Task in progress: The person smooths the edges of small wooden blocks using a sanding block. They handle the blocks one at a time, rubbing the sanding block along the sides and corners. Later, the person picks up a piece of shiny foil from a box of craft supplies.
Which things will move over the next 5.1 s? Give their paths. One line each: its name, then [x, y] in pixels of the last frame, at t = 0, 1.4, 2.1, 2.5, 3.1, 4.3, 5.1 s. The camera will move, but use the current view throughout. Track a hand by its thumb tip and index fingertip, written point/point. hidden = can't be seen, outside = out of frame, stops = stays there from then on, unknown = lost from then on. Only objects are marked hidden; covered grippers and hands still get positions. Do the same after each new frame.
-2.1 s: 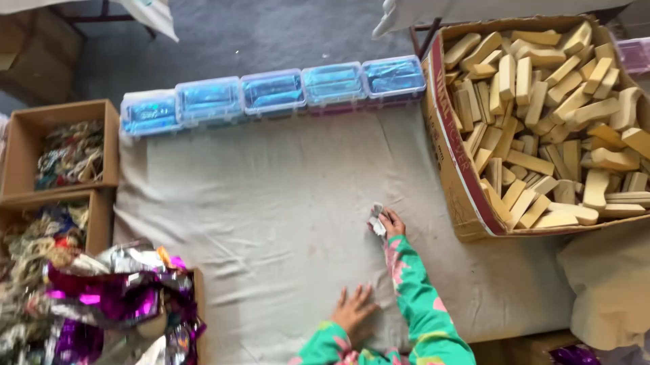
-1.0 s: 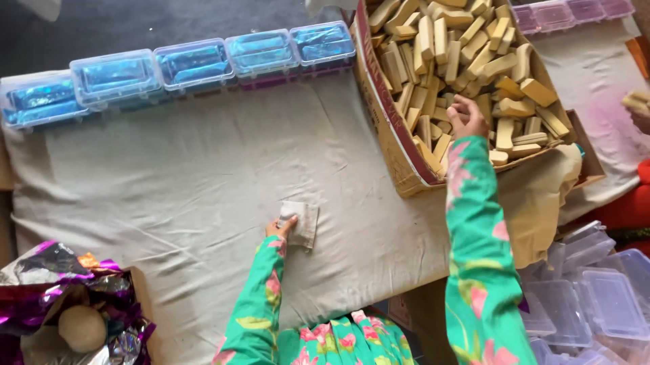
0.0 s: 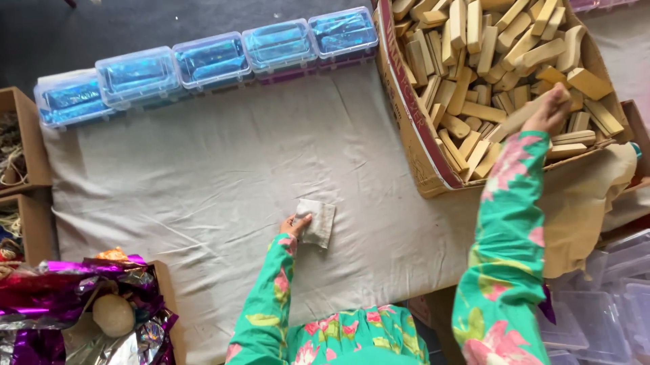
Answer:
folded grey-white sandpaper: [316, 222] [248, 254] [349, 247] [327, 240] [317, 215] [308, 206] [306, 213]
grooved wooden block: [516, 121] [277, 232] [287, 222] [285, 215] [287, 216] [302, 214] [301, 218]
plain wooden block: hidden hidden [297, 236] [297, 236] [315, 205] [334, 192] [334, 192]
left hand: [309, 216]/[309, 214] [250, 255]/[246, 253] [283, 236]/[272, 225] [276, 227]/[274, 219] [277, 229]/[277, 219] [287, 226]/[292, 216] [288, 227]/[291, 218]
right hand: [557, 94]/[560, 87] [294, 224]/[302, 206] [362, 227]/[348, 221] [329, 237]/[334, 218] [312, 221]/[319, 204] [313, 220]/[298, 209] [312, 224]/[294, 216]

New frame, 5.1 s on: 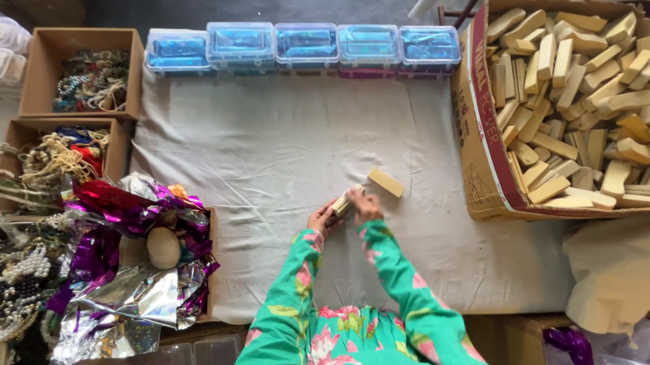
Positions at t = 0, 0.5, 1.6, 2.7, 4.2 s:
folded grey-white sandpaper: [356, 193] [342, 201] [353, 190] [358, 184] [352, 189]

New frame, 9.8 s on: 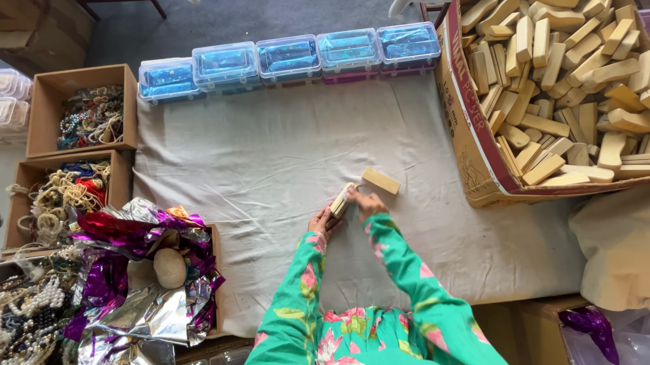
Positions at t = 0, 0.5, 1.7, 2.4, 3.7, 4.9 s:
folded grey-white sandpaper: [350, 190] [350, 190] [339, 208] [355, 190] [358, 185] [342, 209]
left hand: [328, 207]/[333, 202] [329, 209]/[333, 203] [342, 214]/[336, 203] stops
right hand: [359, 202]/[345, 195] [358, 202]/[346, 194] [354, 221]/[338, 208] [365, 201]/[353, 191] [368, 196]/[354, 185] [359, 217]/[342, 206]

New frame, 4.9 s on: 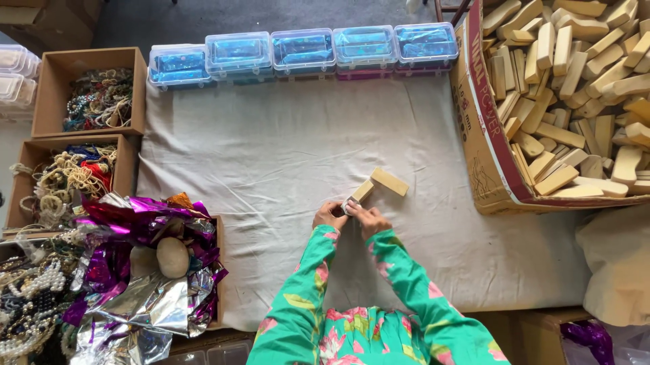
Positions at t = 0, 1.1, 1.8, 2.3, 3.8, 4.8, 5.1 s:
folded grey-white sandpaper: [349, 205] [365, 183] [347, 203] [376, 203] [376, 187] [348, 200] [366, 187]
right hand: [366, 213]/[350, 202] [375, 195]/[362, 183] [364, 212]/[348, 198] [384, 215]/[375, 202] [377, 198]/[369, 186] [353, 212]/[345, 201] [367, 199]/[358, 188]

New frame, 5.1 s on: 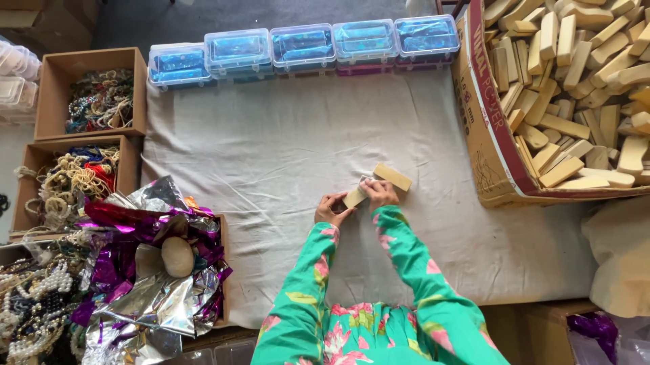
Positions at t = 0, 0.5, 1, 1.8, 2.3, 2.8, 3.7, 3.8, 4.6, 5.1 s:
folded grey-white sandpaper: [367, 184] [366, 187] [357, 194] [367, 185] [359, 189] [371, 186] [365, 186] [369, 183] [366, 188] [339, 195]
right hand: [368, 195]/[359, 185] [368, 198]/[357, 188] [361, 203]/[350, 191] [368, 196]/[360, 186] [363, 199]/[353, 190] [374, 196]/[364, 186] [369, 197]/[360, 187] [372, 196]/[362, 185] [369, 202]/[357, 193] [355, 207]/[344, 197]

